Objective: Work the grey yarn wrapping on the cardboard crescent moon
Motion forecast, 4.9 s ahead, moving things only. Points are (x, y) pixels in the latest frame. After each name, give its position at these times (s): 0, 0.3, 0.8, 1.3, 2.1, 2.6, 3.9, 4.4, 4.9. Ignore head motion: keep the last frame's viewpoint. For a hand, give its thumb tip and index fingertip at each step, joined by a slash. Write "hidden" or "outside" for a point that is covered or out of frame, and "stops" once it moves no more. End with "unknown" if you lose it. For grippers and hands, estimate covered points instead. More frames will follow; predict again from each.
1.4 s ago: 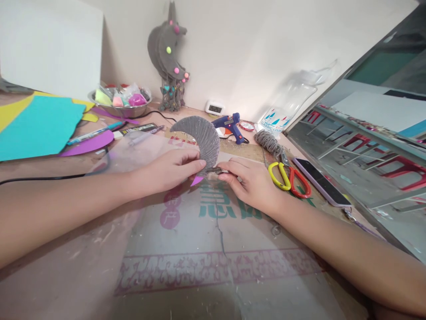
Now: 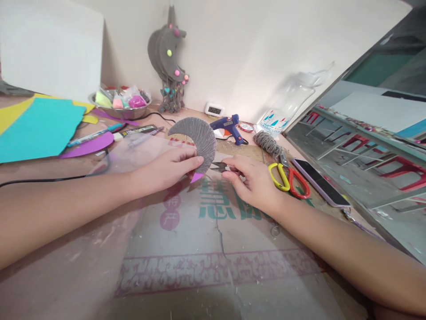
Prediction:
grey yarn-wrapped cardboard crescent moon: (204, 140) (204, 139) (205, 140) (205, 140) (205, 139) (205, 140) (211, 142) (214, 144) (214, 144)
small metal thread snips: (224, 167) (222, 169) (221, 170) (227, 165) (220, 170) (221, 171) (233, 165) stops
left hand: (206, 159)/(193, 171) (206, 158)/(193, 171) (207, 159)/(193, 171) (207, 158)/(195, 171) (206, 159)/(192, 172) (206, 160)/(192, 171) (208, 168)/(192, 177) (212, 183)/(195, 186) (211, 175)/(192, 183)
right hand: (224, 172)/(221, 167) (222, 174)/(220, 167) (222, 175)/(219, 169) (227, 170)/(223, 162) (220, 176)/(216, 169) (221, 175)/(217, 171) (220, 171)/(220, 164) (222, 167)/(229, 176) (220, 170)/(223, 176)

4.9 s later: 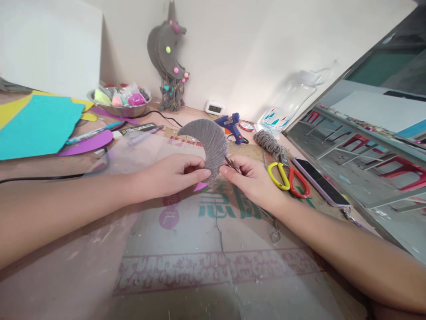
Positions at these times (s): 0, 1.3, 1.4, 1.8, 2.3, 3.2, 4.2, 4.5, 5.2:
grey yarn-wrapped cardboard crescent moon: (214, 143) (212, 149) (218, 153) (217, 144) (224, 147) (203, 146) (206, 142) stops
small metal thread snips: (234, 165) (229, 172) (227, 177) (229, 173) (231, 170) (221, 173) stops
left hand: (210, 174)/(192, 182) (212, 169)/(209, 174) (212, 171)/(213, 179) (212, 171)/(203, 182) (211, 176)/(201, 186) (201, 157)/(193, 172) stops
right hand: (220, 169)/(223, 175) (218, 175)/(218, 174) (215, 179)/(218, 176) (212, 176)/(219, 175) (218, 170)/(230, 179) (219, 180)/(214, 170) (218, 177)/(218, 171) stops

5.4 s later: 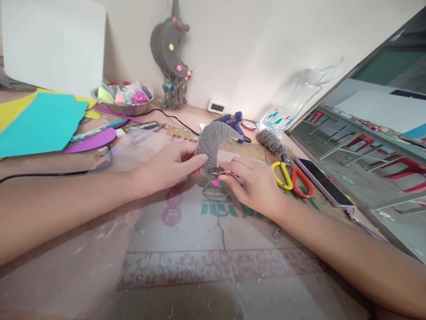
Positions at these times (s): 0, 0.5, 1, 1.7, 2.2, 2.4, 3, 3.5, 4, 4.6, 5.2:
grey yarn-wrapped cardboard crescent moon: (209, 141) (211, 143) (210, 142) (208, 139) (208, 137) (207, 137) (207, 136) (203, 133) (203, 134) stops
small metal thread snips: (224, 172) (223, 173) (223, 172) (234, 161) (231, 175) (231, 173) (235, 169) (228, 167) stops
left hand: (207, 157)/(196, 173) (207, 160)/(197, 175) (209, 159)/(197, 175) (208, 154)/(199, 171) (214, 171)/(207, 179) (213, 169)/(203, 180) (211, 166)/(203, 176) (205, 159)/(201, 171) (206, 159)/(200, 168) stops
right hand: (221, 176)/(220, 170) (221, 177)/(222, 174) (221, 177)/(222, 173) (225, 169)/(225, 163) (218, 178)/(222, 183) (221, 175)/(217, 180) (224, 172)/(222, 175) (228, 172)/(223, 164) stops

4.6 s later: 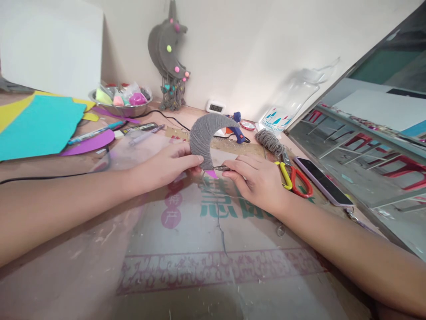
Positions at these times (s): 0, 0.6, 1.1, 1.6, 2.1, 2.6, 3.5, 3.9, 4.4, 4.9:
grey yarn-wrapped cardboard crescent moon: (201, 136) (202, 138) (202, 140) (202, 139) (201, 139) (202, 139) (204, 141) (204, 141) (212, 141) (211, 142)
left hand: (206, 160)/(200, 169) (206, 161)/(202, 167) (206, 162)/(201, 168) (206, 162)/(202, 168) (205, 161)/(199, 168) (205, 162)/(199, 170) (205, 164)/(201, 173) (206, 164)/(201, 174) (214, 176)/(208, 183) (212, 167)/(207, 181)
right hand: (226, 174)/(223, 167) (224, 175)/(222, 168) (225, 175)/(222, 170) (224, 175)/(222, 169) (224, 174)/(221, 168) (225, 175)/(223, 170) (224, 175)/(222, 168) (225, 175)/(222, 169) (216, 177)/(221, 178) (220, 174)/(220, 179)

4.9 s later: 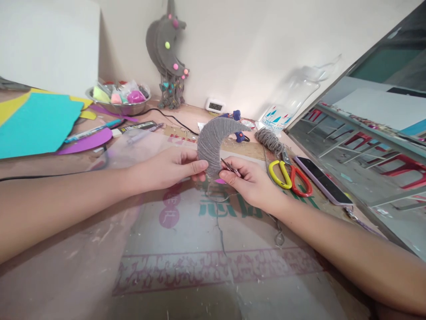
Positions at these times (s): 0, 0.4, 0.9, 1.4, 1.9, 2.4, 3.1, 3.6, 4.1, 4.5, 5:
grey yarn-wrapped cardboard crescent moon: (210, 140) (206, 140) (203, 141) (202, 139) (202, 140) (202, 141) (203, 141) (202, 141) (209, 135) (217, 135) (209, 136)
small metal thread snips: (232, 168) (232, 167) (232, 166) (228, 173) (225, 174) (225, 174) (225, 174) (226, 173) (232, 174) (239, 166) (232, 172)
left hand: (211, 166)/(206, 179) (211, 174)/(207, 181) (209, 158)/(200, 173) (206, 157)/(196, 174) (207, 159)/(197, 175) (205, 161)/(195, 177) (206, 160)/(196, 176) (207, 161)/(196, 176) (212, 164)/(200, 177) (208, 160)/(200, 171) (211, 167)/(205, 176)
right hand: (219, 173)/(219, 178) (219, 172)/(219, 175) (219, 171)/(220, 174) (222, 178)/(223, 167) (221, 177)/(224, 172) (220, 178)/(225, 176) (220, 177)/(222, 173) (222, 176)/(223, 170) (217, 175)/(222, 178) (224, 166)/(228, 171) (218, 174)/(222, 177)

